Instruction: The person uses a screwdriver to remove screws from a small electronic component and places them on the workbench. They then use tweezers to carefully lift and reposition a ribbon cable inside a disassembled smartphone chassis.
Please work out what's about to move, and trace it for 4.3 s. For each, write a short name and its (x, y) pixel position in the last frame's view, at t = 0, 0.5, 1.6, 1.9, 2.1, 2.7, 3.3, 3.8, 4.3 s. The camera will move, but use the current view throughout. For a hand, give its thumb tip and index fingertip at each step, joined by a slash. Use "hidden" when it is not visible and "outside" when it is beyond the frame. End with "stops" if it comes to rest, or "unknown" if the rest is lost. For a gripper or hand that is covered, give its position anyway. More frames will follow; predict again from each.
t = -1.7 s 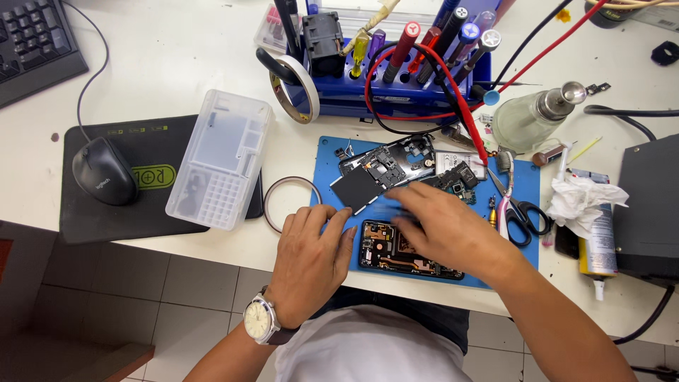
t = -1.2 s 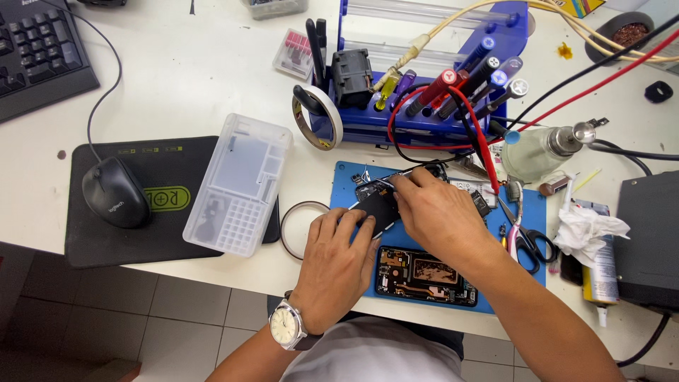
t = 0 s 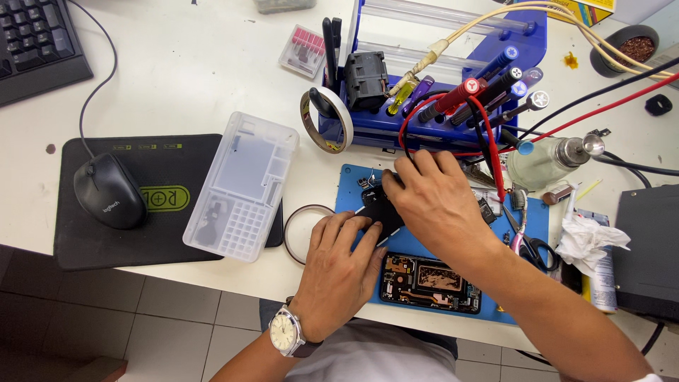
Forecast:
black fine-tipped tweezers: hidden hidden hidden hidden (453, 243) (436, 215) hidden hidden hidden
left hand: (382, 248)/(380, 224) (381, 249)/(380, 227) (383, 256)/(379, 229) (382, 256)/(387, 235) (394, 261)/(398, 241) (390, 259)/(391, 236) (383, 253)/(384, 230) stops
right hand: (402, 182)/(396, 179) (398, 175)/(396, 181) (412, 180)/(409, 181) (457, 239)/(441, 226) (468, 248)/(451, 235) (446, 224)/(451, 217) (426, 187)/(411, 183) (425, 191)/(416, 183) (420, 188)/(411, 182)

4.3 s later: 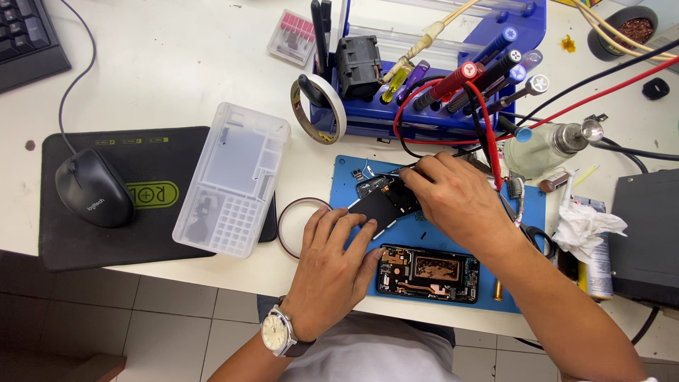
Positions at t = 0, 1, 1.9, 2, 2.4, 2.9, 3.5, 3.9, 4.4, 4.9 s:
black fine-tipped tweezers: hidden hidden hidden hidden hidden hidden (464, 247) (468, 246) (468, 246) (490, 248)
left hand: (377, 249)/(376, 223) (377, 250)/(372, 224) (377, 253)/(372, 227) (377, 253)/(372, 227) (377, 254)/(372, 227) (380, 254)/(376, 226) (388, 258)/(400, 238) (386, 271)/(403, 249) (420, 291)/(422, 258) (422, 303)/(430, 254)
right hand: (417, 179)/(407, 173) (413, 176)/(401, 169) (412, 176)/(396, 168) (412, 175)/(396, 168) (413, 172)/(397, 169) (425, 176)/(406, 174) (486, 251)/(468, 242) (484, 251)/(470, 241) (484, 254)/(477, 246) (496, 256)/(493, 247)

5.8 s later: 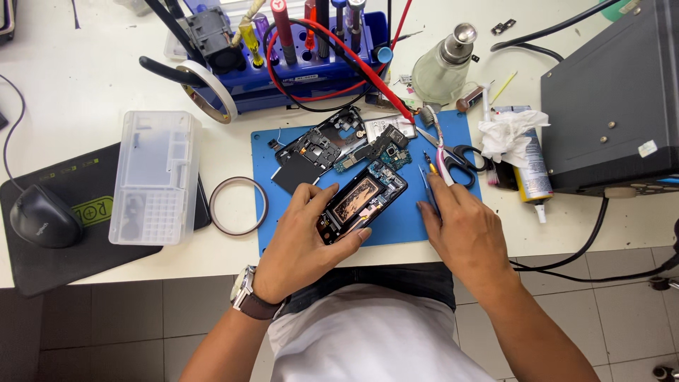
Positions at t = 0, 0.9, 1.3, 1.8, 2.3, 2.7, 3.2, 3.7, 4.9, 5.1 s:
black smartphone chassis with copper interior: (359, 203) (355, 191) (358, 192) (362, 191) (367, 186) (365, 186) (369, 185) (321, 189) (358, 228) (361, 229)
black fine-tipped tweezers: (430, 194) hidden hidden hidden hidden hidden (398, 193) (398, 193) (416, 178) (413, 180)
left hand: (364, 234)/(338, 185) (342, 225)/(302, 141) (340, 220)/(304, 144) (334, 233)/(293, 148) (332, 224)/(292, 143) (330, 216)/(292, 144) (332, 217)/(309, 160) (325, 200)/(321, 180) (371, 254)/(355, 203) (370, 256)/(354, 206)
right hand: (424, 205)/(429, 175) (405, 169)/(387, 145) (411, 166)/(392, 150) (419, 169)/(398, 152) (423, 161)/(401, 151) (421, 160)/(400, 154) (421, 157)/(412, 135) (359, 223)/(354, 177) (419, 191)/(431, 183) (420, 191)/(432, 190)

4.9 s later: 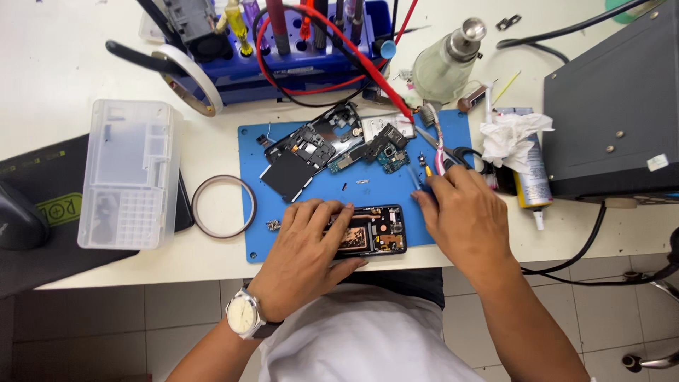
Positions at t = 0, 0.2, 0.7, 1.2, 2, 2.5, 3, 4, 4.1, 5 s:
black fine-tipped tweezers: (421, 189) (418, 191) (411, 192) (382, 214) (378, 207) (373, 205) (371, 207) (376, 207) (377, 206) (381, 191)
left hand: (366, 260)/(351, 207) (365, 263)/(350, 210) (364, 259)/(350, 215) (365, 259)/(351, 218) (365, 259)/(350, 218) (365, 258)/(350, 217) (364, 259)/(350, 218) (372, 259)/(366, 214) (371, 259)/(366, 214) (355, 264)/(358, 225)
right hand: (417, 195)/(430, 186) (418, 194)/(430, 193) (424, 199)/(419, 183) (410, 227)/(390, 208) (400, 220)/(396, 205) (399, 215)/(396, 204) (407, 213)/(398, 209) (405, 215)/(396, 211) (405, 214)/(396, 211) (393, 195)/(384, 184)

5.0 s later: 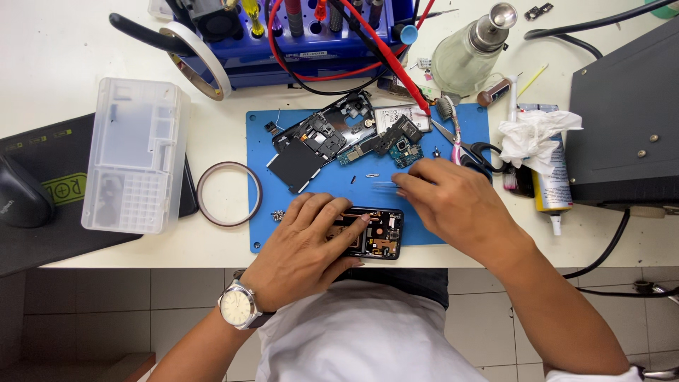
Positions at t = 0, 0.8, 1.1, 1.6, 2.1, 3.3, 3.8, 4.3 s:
black smartphone chassis with copper interior: (350, 230) (320, 211) (323, 201) (325, 202) (322, 204) (336, 209) (334, 209) (345, 208)
black fine-tipped tweezers: (397, 187) (363, 179) (361, 180) (364, 180) (359, 181) (404, 176) (419, 216) (415, 201)
left hand: (362, 259)/(367, 219) (337, 245)/(344, 219) (338, 244)/(333, 201) (332, 237)/(340, 184) (333, 240)/(336, 194) (345, 231)/(347, 200) (344, 222)/(352, 219) (355, 219)/(365, 211)
right hand: (405, 190)/(396, 178) (364, 181)/(347, 173) (361, 180)/(349, 174) (363, 180)/(349, 176) (364, 181)/(364, 182) (386, 179)/(379, 186) (392, 212)/(390, 224) (391, 199)/(388, 211)

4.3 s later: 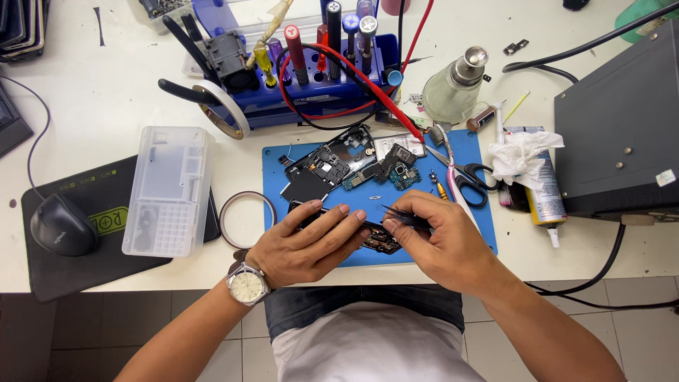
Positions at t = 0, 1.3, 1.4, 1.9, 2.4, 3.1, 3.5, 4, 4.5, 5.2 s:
black smartphone chassis with copper interior: (348, 227) (353, 235) (354, 236) (355, 247) (355, 251) (354, 245) stops
left hand: (357, 238)/(366, 229) (362, 250)/(368, 232) (364, 252)/(367, 233) (366, 270)/(364, 237) (365, 276)/(363, 232) (372, 268)/(366, 233) (371, 268)/(364, 233) (375, 269)/(365, 231) stops
right hand: (388, 217)/(386, 228) (391, 223)/(381, 228) (390, 225)/(382, 230) (390, 231)/(377, 228) (390, 233)/(377, 233) (393, 235)/(381, 234) (393, 234)/(380, 226) (399, 232)/(392, 221) stops

